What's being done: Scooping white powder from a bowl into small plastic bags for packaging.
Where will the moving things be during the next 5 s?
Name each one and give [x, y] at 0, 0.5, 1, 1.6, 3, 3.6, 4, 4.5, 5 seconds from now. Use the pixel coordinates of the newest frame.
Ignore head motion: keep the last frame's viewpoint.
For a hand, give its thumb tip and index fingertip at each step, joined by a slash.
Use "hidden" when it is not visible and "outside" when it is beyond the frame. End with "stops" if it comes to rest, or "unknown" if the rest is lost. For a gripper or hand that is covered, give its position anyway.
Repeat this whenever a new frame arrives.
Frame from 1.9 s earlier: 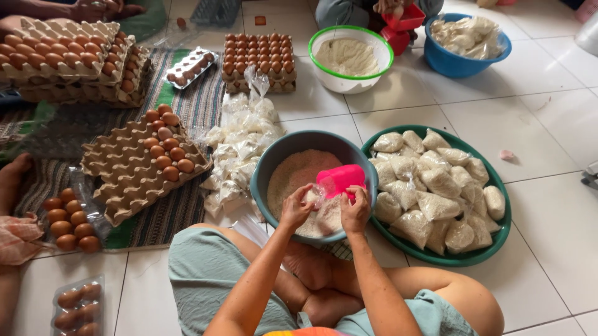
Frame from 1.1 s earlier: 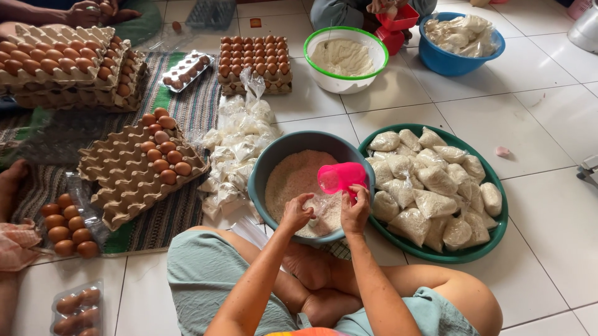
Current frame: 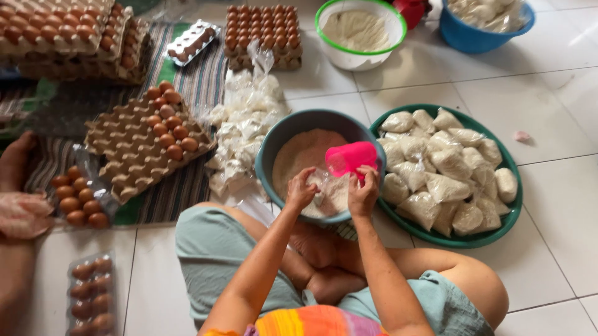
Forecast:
pink plastic scoop cup: [351, 159] [339, 155] [333, 156] [330, 156] [315, 186] [325, 170] [314, 189] [339, 168] [349, 161]
small clear plastic bag: [320, 187] [315, 186] [315, 187] [313, 190] [293, 165] [294, 165] [292, 164] [305, 166] [319, 184]
left hand: [313, 183]/[315, 168] [310, 184]/[312, 166] [313, 183]/[312, 166] [312, 183]/[313, 168] [294, 174]/[286, 152] [294, 174]/[285, 152] [293, 175]/[285, 153] [303, 173]/[302, 152] [315, 185]/[318, 166]
right hand: [356, 175]/[358, 171] [339, 175]/[343, 172] [332, 179]/[336, 176] [329, 180]/[332, 177] [321, 201]/[320, 195] [330, 182]/[331, 177] [319, 204]/[317, 196] [348, 174]/[351, 171] [354, 171]/[359, 169]

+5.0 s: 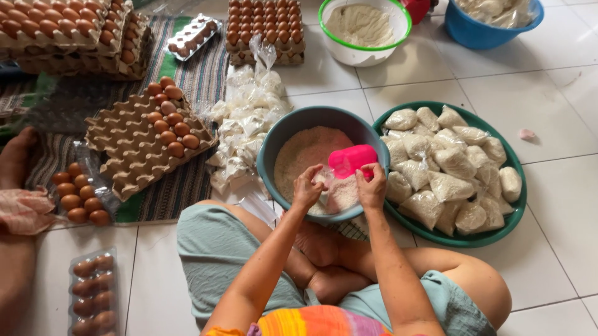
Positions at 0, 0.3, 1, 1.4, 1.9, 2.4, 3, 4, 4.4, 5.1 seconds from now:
pink plastic scoop cup: [352, 161] [354, 159] [351, 154] [347, 153] [350, 147] [348, 144] [342, 145] [339, 161] stops
left hand: [318, 184]/[321, 165] [317, 184]/[320, 165] [319, 185]/[322, 166] [319, 185]/[323, 167] [319, 185]/[322, 166] [319, 184]/[322, 166] [319, 185]/[321, 165] [321, 181]/[335, 167] [314, 174]/[312, 171] [309, 172]/[311, 161]
right hand: [357, 171]/[362, 168] [359, 169]/[365, 168] [352, 169]/[357, 169] [346, 170]/[351, 170] [350, 167]/[354, 166] [346, 166]/[349, 166] [341, 169]/[344, 169] [331, 177]/[336, 176] [329, 179]/[334, 176] [336, 174]/[336, 171]

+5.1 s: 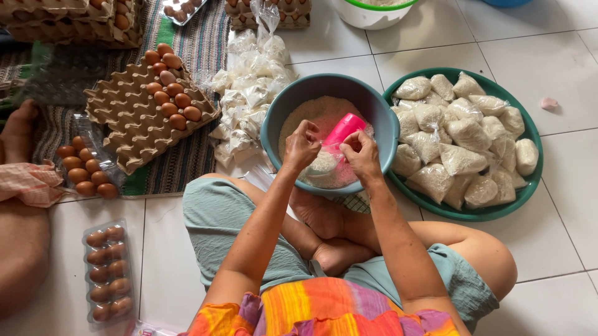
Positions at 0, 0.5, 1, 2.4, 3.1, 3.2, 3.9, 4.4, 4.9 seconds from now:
pink plastic scoop cup: [345, 132] [345, 133] [347, 109] [365, 117] [358, 121] [357, 121] [345, 122] [359, 123] [338, 125]
left hand: [315, 143]/[317, 131] [323, 150]/[328, 146] [322, 166]/[327, 150] [321, 151]/[326, 133] [324, 151]/[330, 132] [324, 151]/[328, 130] [326, 148]/[326, 131] [316, 159]/[324, 138] [317, 171]/[329, 150]
right hand: [342, 145]/[343, 142] [347, 138]/[364, 137] [356, 124]/[353, 110] [382, 134]/[376, 130] [372, 138]/[364, 136] [371, 138]/[361, 137] [355, 144]/[345, 146] [360, 136]/[351, 134] [336, 137]/[327, 135]

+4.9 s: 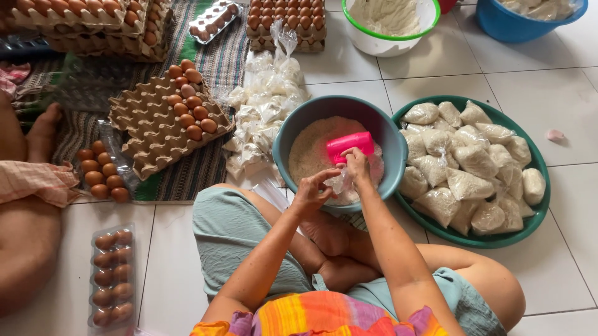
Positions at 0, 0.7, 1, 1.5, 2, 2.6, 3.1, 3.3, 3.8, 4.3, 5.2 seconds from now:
pink plastic scoop cup: [349, 147] [370, 140] [377, 143] [370, 147] [369, 146] [376, 145] [358, 155] stops
left hand: [328, 189]/[341, 170] [335, 173]/[337, 154] [339, 170]/[336, 151] [340, 169]/[335, 148] [338, 168]/[333, 149] [330, 170]/[340, 151] [338, 181]/[353, 164] [342, 181]/[356, 165] [339, 172]/[331, 169] [336, 170]/[339, 162] [345, 187]/[339, 181]
right hand: [347, 158]/[339, 156] [387, 150]/[383, 147] [392, 155]/[387, 153] [376, 162]/[367, 161] [372, 162]/[361, 162] [388, 155]/[385, 152] [351, 169]/[355, 149] [349, 174]/[347, 167] [357, 171]/[357, 168] [358, 173]/[353, 166] [339, 178]/[341, 178]

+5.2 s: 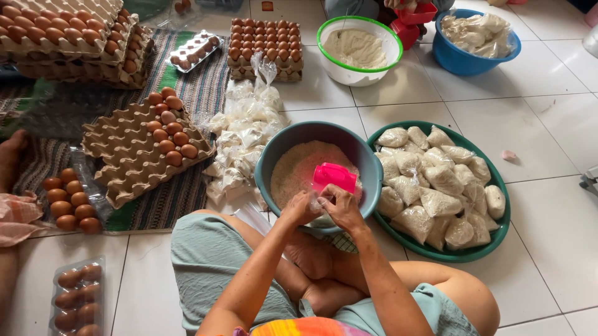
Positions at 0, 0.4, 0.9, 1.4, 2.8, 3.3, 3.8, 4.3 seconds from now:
left hand: [325, 208]/[319, 202] [317, 201]/[315, 202] [313, 204]/[314, 184] [323, 206]/[319, 202] [323, 215]/[322, 192] [315, 205]/[312, 199] [320, 200]/[318, 206] [325, 213]/[321, 193]
right hand: [318, 199]/[321, 200] [324, 218]/[320, 195] [320, 198]/[319, 197] [333, 181]/[332, 182] [318, 198]/[316, 197] [325, 204]/[320, 190] [314, 213]/[318, 208] [324, 194]/[325, 199]

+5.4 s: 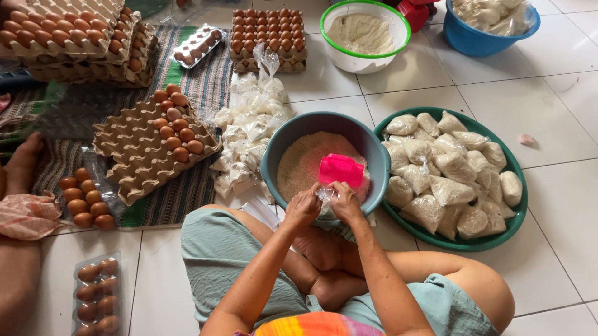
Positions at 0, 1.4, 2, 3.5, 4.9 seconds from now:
left hand: [319, 196]/[321, 192] [334, 203]/[327, 202] [327, 197]/[325, 200] [324, 194]/[318, 195] [310, 181]/[309, 178]
right hand: [330, 193]/[328, 189] [322, 190]/[323, 191] [356, 178]/[350, 180] [327, 204]/[320, 191] [320, 194]/[322, 195]

